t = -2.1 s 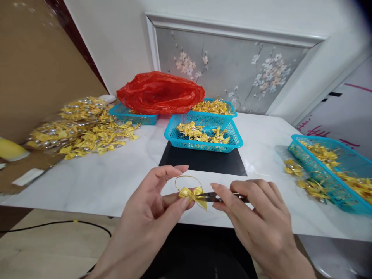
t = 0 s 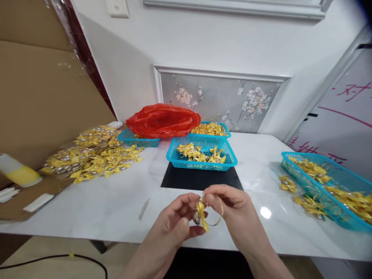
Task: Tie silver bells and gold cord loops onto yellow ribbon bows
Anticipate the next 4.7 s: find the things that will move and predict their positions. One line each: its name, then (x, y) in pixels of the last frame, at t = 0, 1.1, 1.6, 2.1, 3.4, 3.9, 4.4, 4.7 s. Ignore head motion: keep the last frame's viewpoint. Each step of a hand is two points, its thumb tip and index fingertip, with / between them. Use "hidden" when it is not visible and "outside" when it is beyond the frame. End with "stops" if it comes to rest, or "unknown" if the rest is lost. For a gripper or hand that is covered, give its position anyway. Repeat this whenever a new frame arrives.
yellow ribbon bow with silver bell and gold loop: (202, 212) (104, 223) hidden hidden hidden hidden hidden hidden
metal thread snips: hidden hidden hidden (205, 199) (229, 201) hidden hidden hidden
sewing needle with yellow thread: hidden hidden hidden hidden hidden hidden (205, 204) (194, 196)
left hand: (193, 214)/(203, 199) (139, 218)/(144, 219) unknown
right hand: (205, 196)/(202, 197) (109, 200)/(103, 213) (81, 180)/(87, 175) (125, 154)/(119, 145) (236, 208)/(240, 215) unknown

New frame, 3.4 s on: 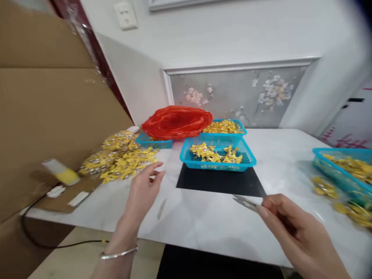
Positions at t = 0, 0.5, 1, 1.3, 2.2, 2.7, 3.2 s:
sewing needle with yellow thread: hidden hidden (225, 209) (213, 199) (243, 181) (251, 182) (240, 212)
left hand: (167, 172)/(167, 166) (85, 206)/(84, 202) (138, 183)/(146, 177) (200, 189)/(221, 194) (242, 200)/(251, 210) (230, 205)/(226, 219) (194, 189)/(192, 193)

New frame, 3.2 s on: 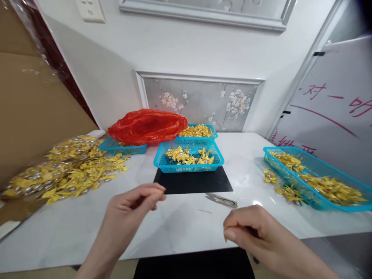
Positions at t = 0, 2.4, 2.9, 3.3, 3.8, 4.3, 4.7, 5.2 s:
metal thread snips: (222, 201) (222, 201) (222, 201) (217, 198) (221, 198) (226, 187) (229, 184) (232, 194)
yellow ribbon bow with silver bell and gold loop: hidden hidden hidden hidden hidden hidden (204, 146) (205, 216)
sewing needle with yellow thread: (206, 212) (370, 212) hidden hidden hidden hidden hidden hidden
left hand: (163, 198)/(161, 202) (178, 213)/(167, 217) (167, 142)/(167, 143) (187, 147)/(187, 143) unknown
right hand: (222, 228)/(234, 247) outside (286, 192)/(293, 191) (226, 197)/(224, 203) (231, 199)/(228, 202) (236, 193)/(234, 198) (243, 187)/(234, 188) (212, 208)/(213, 221)

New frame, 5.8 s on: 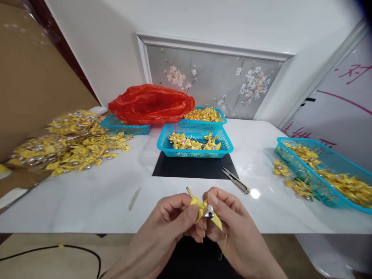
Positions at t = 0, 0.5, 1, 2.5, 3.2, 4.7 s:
yellow ribbon bow with silver bell and gold loop: (205, 210) (200, 206) (199, 203) (200, 205) stops
sewing needle with yellow thread: (223, 248) (216, 247) (233, 215) hidden hidden (222, 240)
left hand: (202, 204)/(204, 226) (196, 207)/(200, 209) (190, 208)/(204, 208) (188, 210)/(201, 210) (190, 218)/(197, 199) (199, 214)/(197, 202)
right hand: (209, 193)/(209, 214) (207, 206)/(204, 223) (216, 212)/(212, 203) (202, 212)/(200, 217) (206, 209)/(202, 209) (215, 206)/(213, 197)

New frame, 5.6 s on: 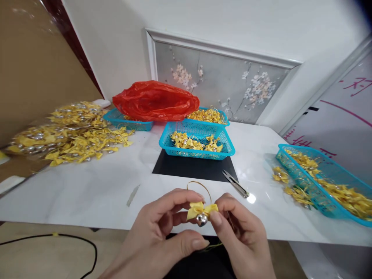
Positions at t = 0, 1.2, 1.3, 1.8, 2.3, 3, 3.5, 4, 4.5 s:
yellow ribbon bow with silver bell and gold loop: (202, 211) (198, 207) (199, 205) (200, 202) (191, 198) (163, 188) (183, 190) (191, 210) (197, 221)
sewing needle with yellow thread: (214, 246) (205, 254) (205, 251) (207, 250) (216, 217) hidden hidden (205, 226) (204, 219)
left hand: (206, 234)/(205, 201) (202, 214)/(204, 203) (199, 208)/(205, 203) (203, 208)/(204, 196) (185, 205)/(181, 187) (166, 185)/(161, 183) unknown
right hand: (213, 209)/(214, 225) (204, 213)/(203, 238) (204, 212)/(201, 232) (210, 212)/(202, 220) (215, 197)/(211, 205) (195, 198)/(182, 217) (204, 200)/(194, 221) (209, 207)/(198, 213) (209, 214)/(200, 223)

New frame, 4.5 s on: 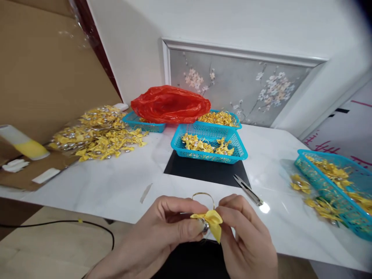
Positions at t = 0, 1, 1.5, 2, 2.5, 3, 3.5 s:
yellow ribbon bow with silver bell and gold loop: (208, 221) (207, 220) (205, 213) (200, 200) (192, 183) (175, 180) (199, 208)
sewing needle with yellow thread: (215, 220) (214, 208) (209, 215) (202, 224) (195, 234) (210, 231) (225, 228)
left hand: (207, 223)/(204, 211) (209, 226)/(210, 211) (205, 218)/(213, 211) (200, 208)/(210, 198) (194, 203)/(206, 193) (178, 184)/(179, 177) (200, 214)/(203, 196)
right hand: (220, 215)/(212, 224) (218, 216)/(209, 223) (223, 212)/(216, 203) (203, 222)/(191, 234) (198, 210)/(185, 208) unknown

